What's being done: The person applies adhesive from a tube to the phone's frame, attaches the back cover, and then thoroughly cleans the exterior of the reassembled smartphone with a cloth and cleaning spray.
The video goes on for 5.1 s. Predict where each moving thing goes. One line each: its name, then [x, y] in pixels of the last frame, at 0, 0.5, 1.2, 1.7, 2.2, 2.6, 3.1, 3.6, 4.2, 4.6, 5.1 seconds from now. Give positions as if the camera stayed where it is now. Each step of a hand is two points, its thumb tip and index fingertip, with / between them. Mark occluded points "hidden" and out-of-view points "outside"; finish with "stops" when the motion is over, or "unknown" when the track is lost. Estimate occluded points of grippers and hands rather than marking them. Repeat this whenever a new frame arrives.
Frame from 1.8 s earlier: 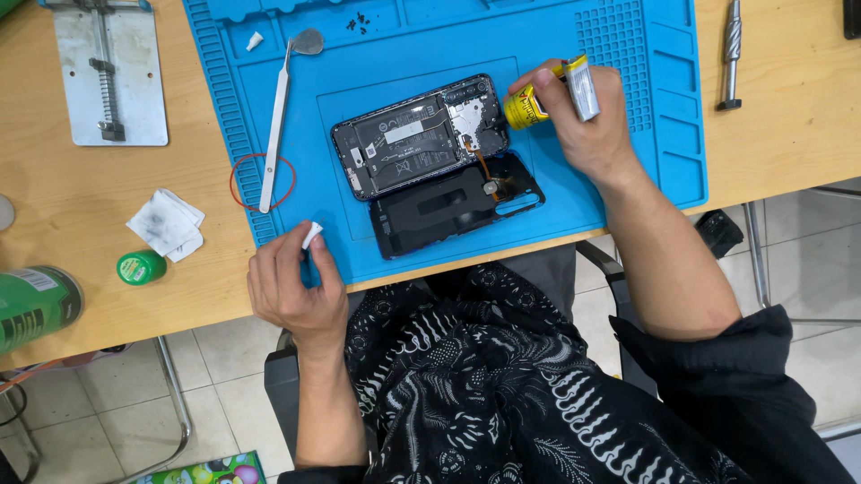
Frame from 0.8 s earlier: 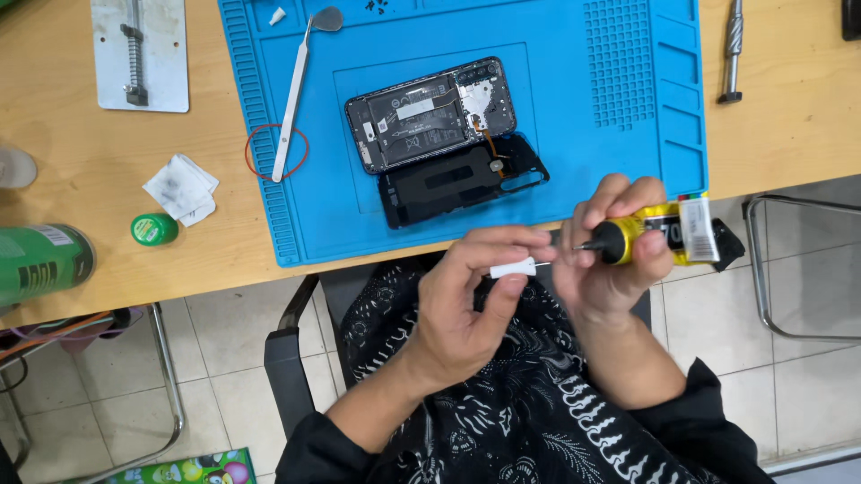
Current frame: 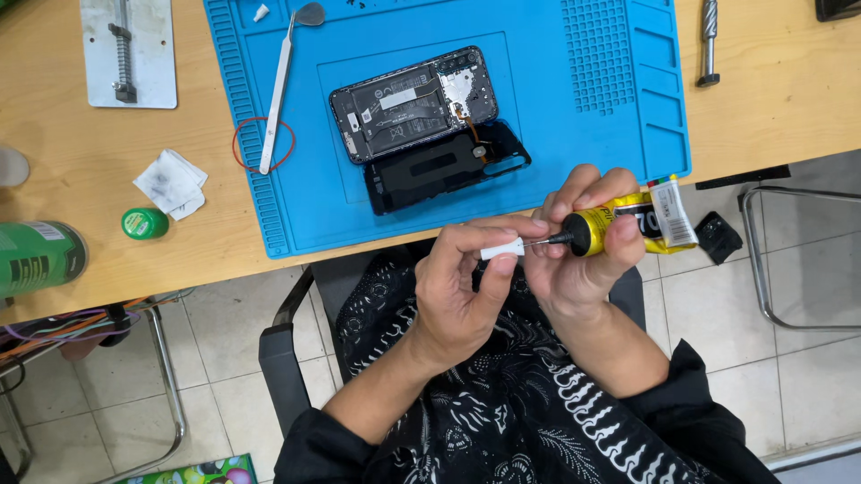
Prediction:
yellow adhesive tube: [627, 222] [596, 243] [580, 259] [194, 121] [196, 111] stops
small white tube cap: [502, 249] [500, 255] hidden hidden [179, 161] stops
phone back cover, blue outside and black inside: [447, 167] [447, 167] [447, 167] [447, 167] [449, 159] [446, 147] [437, 95] [421, 97] stops
left hand: [515, 249]/[521, 235] [511, 253]/[489, 269] [488, 300]/[493, 285] [155, 175]/[145, 153] [383, 211]/[378, 196] [373, 180]/[385, 157] [410, 146]/[426, 79] [416, 151]/[414, 86] stops
right hand: [635, 212]/[591, 210] [572, 236]/[557, 228] [546, 276]/[525, 261] [580, 345]/[596, 315] [609, 223]/[609, 212] [523, 129]/[511, 122] [504, 47]/[490, 38] outside outside stops

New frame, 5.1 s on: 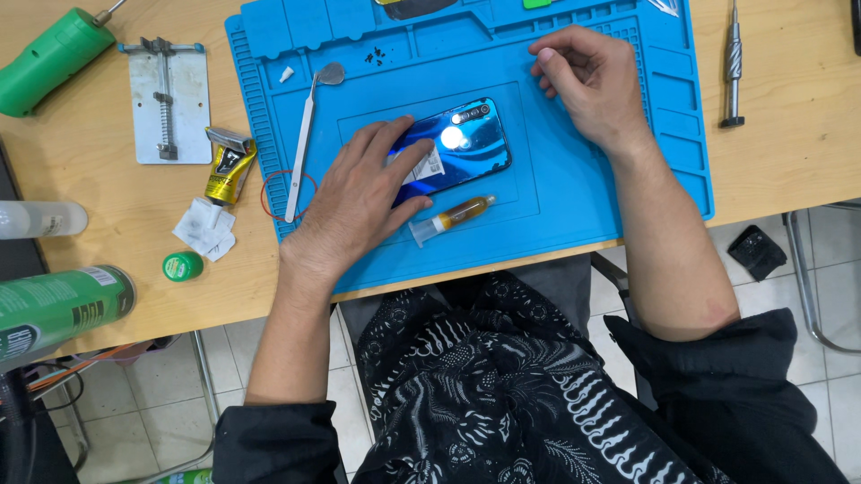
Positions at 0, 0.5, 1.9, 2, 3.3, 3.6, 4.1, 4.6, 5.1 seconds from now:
blue smartphone body: [436, 148] [436, 148] [436, 148] [436, 148] [436, 148] [433, 149] [433, 151] [440, 168] [441, 183]
phone back cover, blue outside and black inside: [436, 148] [434, 148] [415, 171] [415, 171] [415, 171] [420, 163] [421, 160] [430, 182] [430, 196]
syringe of amber flux: [451, 218] [451, 218] [495, 266] [496, 267] [72, 189] [82, 184] [98, 177] stops
left hand: [427, 200]/[428, 142] [427, 198]/[429, 142] [443, 295]/[443, 282] [448, 296]/[446, 283] [55, 201]/outside [80, 185]/outside [273, 180]/[199, 142] [392, 194]/[349, 131] [403, 200]/[399, 185]
right hand: [542, 53]/[530, 51] [505, 145]/[487, 141] [477, 278]/[489, 255] [478, 281]/[489, 258] [464, 154]/[454, 110] [448, 162]/[430, 96] [450, 165]/[430, 95] [454, 172]/[441, 140] [459, 175]/[447, 170]

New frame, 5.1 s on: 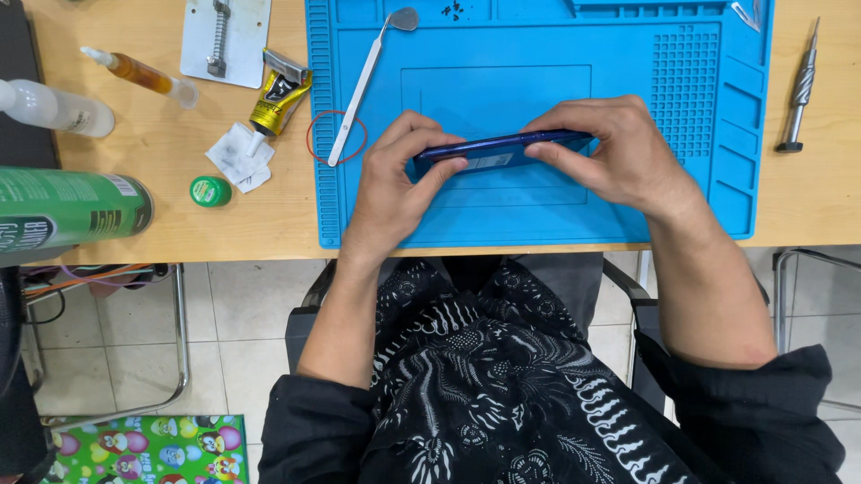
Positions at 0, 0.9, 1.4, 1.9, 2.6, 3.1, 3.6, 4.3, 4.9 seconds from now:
blue smartphone body: [500, 152] [539, 150] [514, 181] [516, 213] [506, 183] [504, 180] [493, 183] stops
phone back cover, blue outside and black inside: [500, 157] [541, 157] [516, 188] [515, 219] [506, 183] [504, 180] [493, 183] stops
left hand: [467, 159]/[468, 142] [497, 182]/[490, 162] [502, 179]/[484, 162] [478, 208]/[460, 193] [487, 188]/[467, 155] [484, 179]/[472, 109] [495, 204]/[520, 179] [501, 215]/[516, 181] [217, 145]/[210, 141]
right hand: [529, 144]/[519, 135] [588, 144]/[599, 123] [544, 210]/[544, 206] [567, 227]/[545, 202] [552, 180]/[546, 158] [587, 188]/[570, 174] [586, 195]/[554, 184] [571, 208]/[540, 191] [559, 204]/[549, 179]

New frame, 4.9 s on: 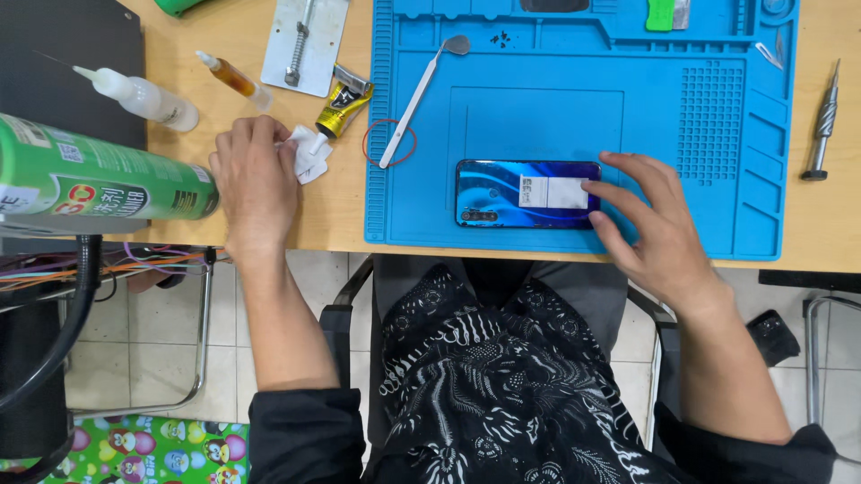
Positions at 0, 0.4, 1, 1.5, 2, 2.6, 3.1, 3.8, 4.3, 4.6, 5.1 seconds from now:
white cleaning cloth: [308, 155] [435, 264] [497, 278] [523, 247] [529, 231] [533, 233] [540, 232] [732, 177] [676, 166] [584, 150] [510, 148]
green spray can: [91, 177] [91, 177] [184, 254] [274, 329] [462, 314] [462, 308] [411, 312] [273, 243] [166, 190] stops
left hand: [285, 145]/[281, 141] [432, 263]/[425, 226] unknown
right hand: [593, 211]/[584, 187] [439, 266]/[427, 243] [508, 275]/[502, 266] [541, 247]/[535, 238] [565, 251]/[551, 211] [568, 255]/[554, 216] [572, 254]/[561, 215] [759, 192]/[770, 173] [682, 171]/[684, 161] [594, 164]/[584, 152] [522, 173]/[505, 153]

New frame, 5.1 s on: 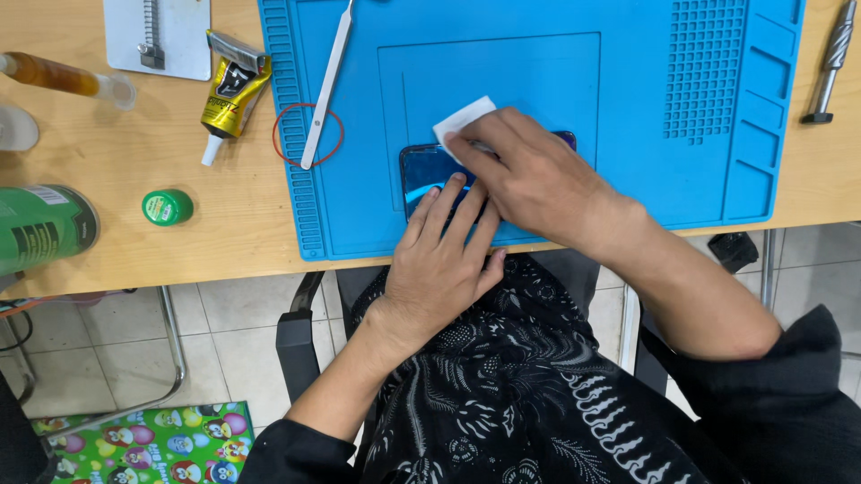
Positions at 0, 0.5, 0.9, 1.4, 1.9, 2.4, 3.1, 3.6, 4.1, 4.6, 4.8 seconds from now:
white cleaning cloth: [464, 125] [417, 132] [414, 131] [569, 123] [570, 120] [578, 152] [508, 214] [515, 221] [536, 218] [509, 223] [515, 223]
left hand: [507, 244]/[499, 196] [486, 242]/[493, 203] [480, 244]/[493, 199] [490, 212]/[499, 188] [494, 207]/[502, 190] [491, 198]/[502, 187] [486, 201]/[499, 190] [474, 194]/[498, 191] [469, 190]/[503, 192] [472, 193]/[501, 192] [465, 195]/[502, 192]
right hand: [481, 159]/[457, 138] [447, 164]/[413, 150] [463, 165]/[417, 147] [588, 156]/[562, 132] [541, 215]/[560, 139] [541, 247]/[554, 172] [513, 215]/[525, 218] [518, 215]/[523, 212] [528, 215]/[545, 216] [511, 213]/[529, 218] [516, 215]/[532, 220]

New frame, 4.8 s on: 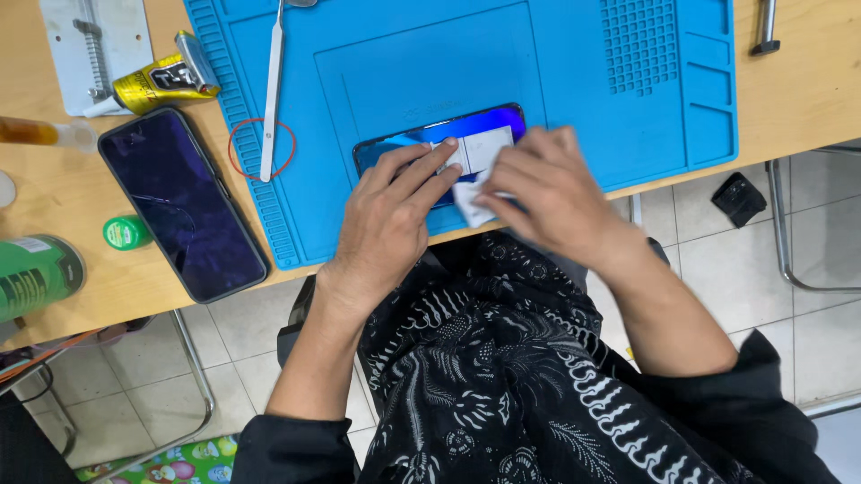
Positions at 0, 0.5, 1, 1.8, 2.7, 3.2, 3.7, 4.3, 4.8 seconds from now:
white cleaning cloth: [475, 202] [519, 125] [513, 107] [543, 176] [543, 176] [543, 176] [486, 151] [354, 154] [413, 131]
black smartphone with cracked screen: [183, 204] [183, 204] [183, 204] [181, 199] [540, 195] hidden hidden hidden hidden
left hand: [421, 183]/[458, 174] [428, 185]/[460, 167] [433, 180]/[458, 162] [261, 231]/[129, 201] [552, 244]/[576, 255] [378, 188]/[346, 143] [478, 175]/[483, 168] [381, 207]/[360, 157] [424, 206]/[416, 134]
right hand: [478, 195]/[494, 197] [532, 154]/[521, 126] [505, 175]/[517, 107] [597, 141]/[603, 117] [511, 188]/[482, 138] unknown

